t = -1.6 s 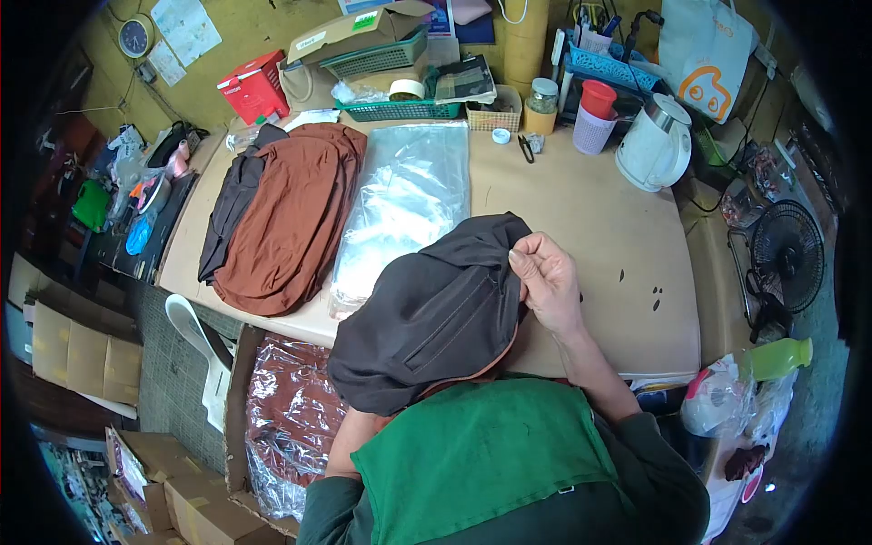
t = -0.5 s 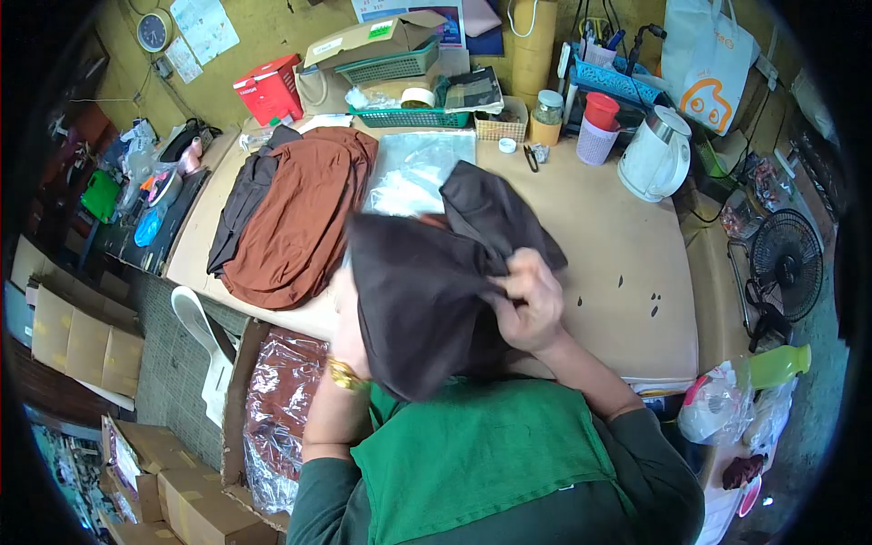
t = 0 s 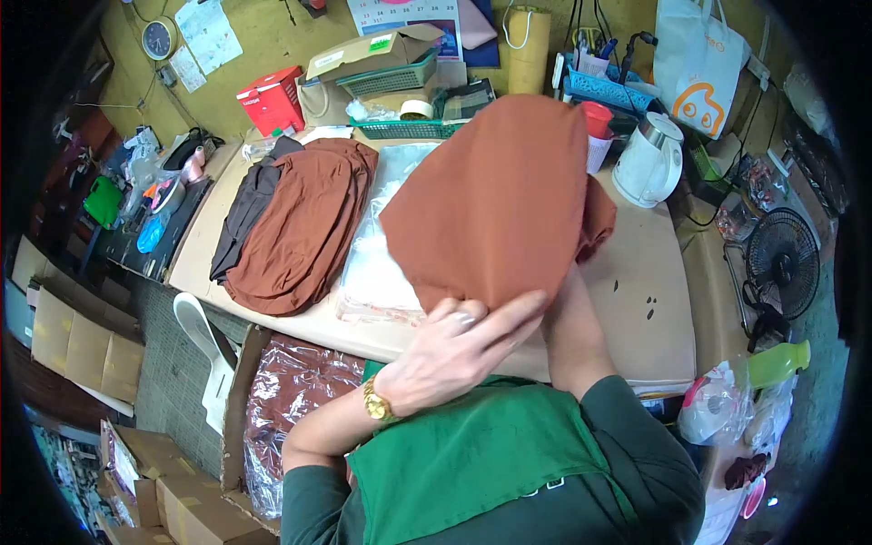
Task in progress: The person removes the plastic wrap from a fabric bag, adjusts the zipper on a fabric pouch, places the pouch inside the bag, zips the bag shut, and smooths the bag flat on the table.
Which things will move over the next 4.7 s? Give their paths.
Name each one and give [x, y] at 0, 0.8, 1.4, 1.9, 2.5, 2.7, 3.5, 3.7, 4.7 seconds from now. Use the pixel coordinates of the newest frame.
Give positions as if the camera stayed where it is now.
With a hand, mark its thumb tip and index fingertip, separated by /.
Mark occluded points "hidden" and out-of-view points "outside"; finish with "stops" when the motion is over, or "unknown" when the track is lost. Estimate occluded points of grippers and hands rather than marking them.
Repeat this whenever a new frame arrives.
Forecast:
rust-brown fabric shoulder bag with dark lining: [493, 204] [434, 254] [431, 267] [447, 246] [475, 224] [493, 253] [482, 270] [480, 270] [483, 257]
left hand: [498, 355]/[531, 328] [423, 291]/[403, 261] [441, 257]/[425, 230] [462, 300]/[455, 271] [409, 262]/[398, 240] [427, 295]/[417, 265] [482, 316]/[482, 305] [480, 314]/[479, 302] [443, 321]/[437, 307]
right hand: [485, 228]/[487, 221] [472, 332]/[467, 294] [495, 348]/[490, 308] [470, 288]/[469, 262] [515, 249]/[518, 213] [537, 271]/[543, 240] [488, 343]/[488, 327] [480, 353]/[475, 337] [524, 303]/[526, 298]

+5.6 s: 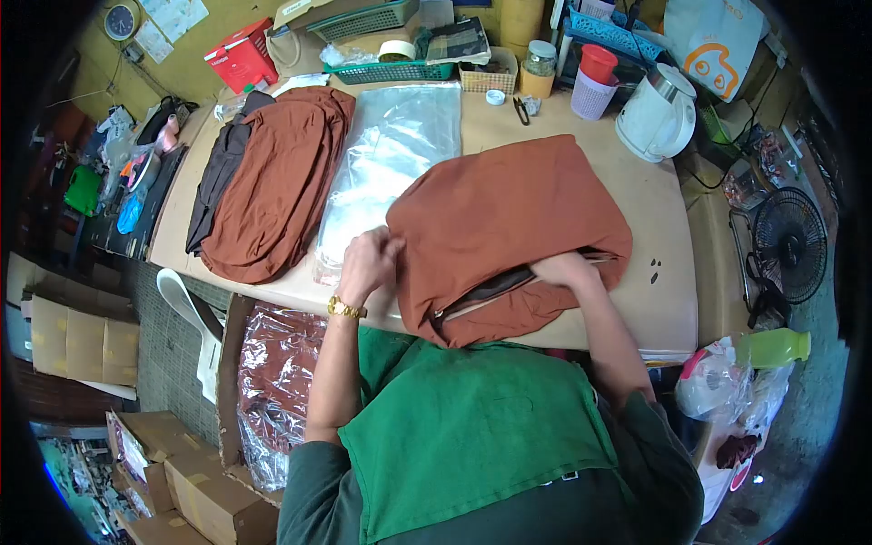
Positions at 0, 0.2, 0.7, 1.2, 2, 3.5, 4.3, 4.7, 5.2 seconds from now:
rust-brown fabric shoulder bag with dark lining: [507, 225] [501, 203] [518, 210] [518, 213] [495, 231] [541, 221] [480, 171] [466, 176] [463, 196]
left hand: [403, 240]/[386, 245] [398, 248]/[381, 260] [451, 281]/[448, 272] [460, 299]/[458, 288] [412, 299]/[407, 289] [438, 194]/[428, 188] [416, 228]/[446, 221] [391, 249]/[425, 241] [418, 271]/[440, 263]
right hand: [525, 246]/[521, 229] [509, 246]/[514, 229] [461, 308]/[463, 290] [467, 294]/[474, 299] [627, 237]/[630, 239] [555, 296]/[558, 288] [532, 268]/[534, 269] [529, 287]/[533, 280] [535, 262]/[545, 272]

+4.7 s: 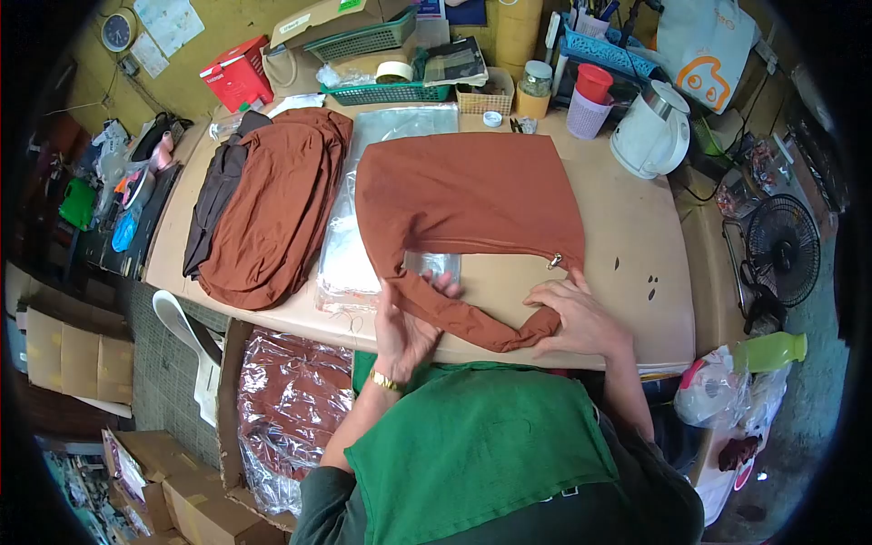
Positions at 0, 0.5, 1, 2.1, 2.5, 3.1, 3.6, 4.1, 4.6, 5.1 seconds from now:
rust-brown fabric shoulder bag with dark lining: [470, 204] [466, 224] [483, 244] [486, 250] [486, 276] [509, 65] [499, 252] [495, 247] [490, 266] [480, 265]
left hand: [396, 278]/[430, 269] [423, 299]/[444, 290] [445, 308]/[444, 270] [472, 291]/[469, 289] [399, 230]/[387, 221] [303, 129]/[294, 109] [402, 302]/[386, 279] [386, 268]/[387, 271] [390, 272]/[390, 275] [389, 267]/[386, 265]
right hand: [534, 313]/[536, 305] [539, 288]/[548, 297] [513, 318]/[518, 269] [505, 282]/[509, 281] [577, 213]/[581, 205] [723, 126]/[717, 110] [608, 291]/[616, 282] [597, 250]/[592, 254] [592, 253]/[593, 262] [565, 268]/[587, 237]

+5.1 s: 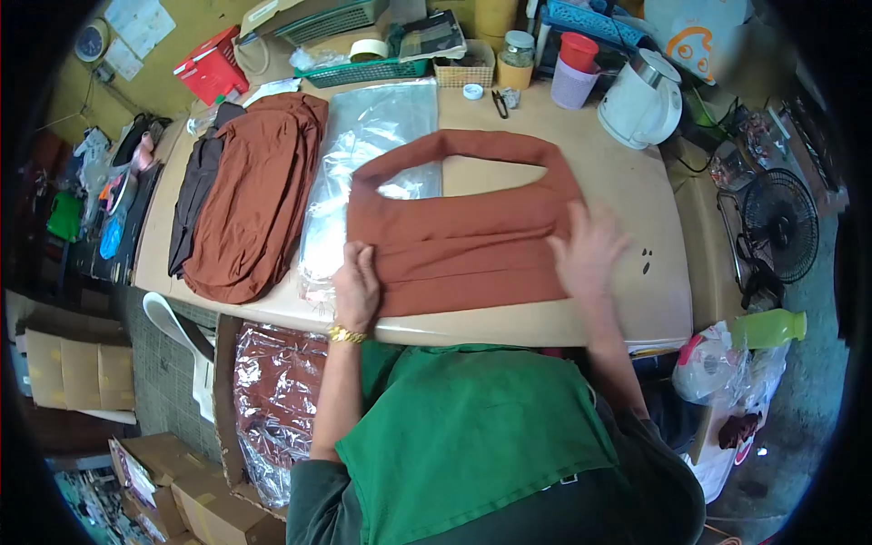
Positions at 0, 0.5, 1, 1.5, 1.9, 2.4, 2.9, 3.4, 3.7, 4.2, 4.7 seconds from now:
rust-brown fabric shoulder bag with dark lining: [463, 243] [452, 231] [475, 235] [493, 247] [509, 248] [491, 246] [477, 253] [478, 247] [478, 243] [470, 274] [472, 268]
left hand: [368, 250]/[366, 248] [559, 218]/[549, 202] [591, 243]/[587, 238] [436, 251]/[430, 247] [418, 322]/[404, 322] [407, 302]/[364, 278] [394, 285]/[388, 279] [374, 301]/[377, 292] [461, 292]/[457, 247] [444, 323]/[420, 275] [434, 257]/[397, 217]
right hand: [554, 242]/[576, 209] [557, 265]/[570, 270] [589, 249]/[617, 232] [495, 244]/[506, 212] [421, 259]/[433, 251] [398, 290]/[410, 261] [584, 282]/[595, 267] [600, 291]/[597, 280] [527, 266]/[539, 229] [517, 314]/[524, 268] unknown

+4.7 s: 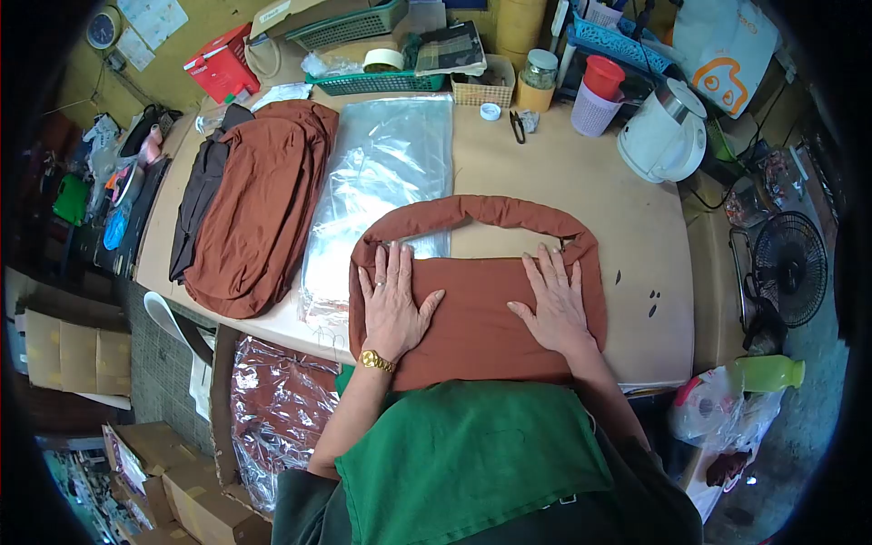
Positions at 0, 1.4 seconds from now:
left hand: [439, 292]/[403, 248] [496, 317]/[484, 268]

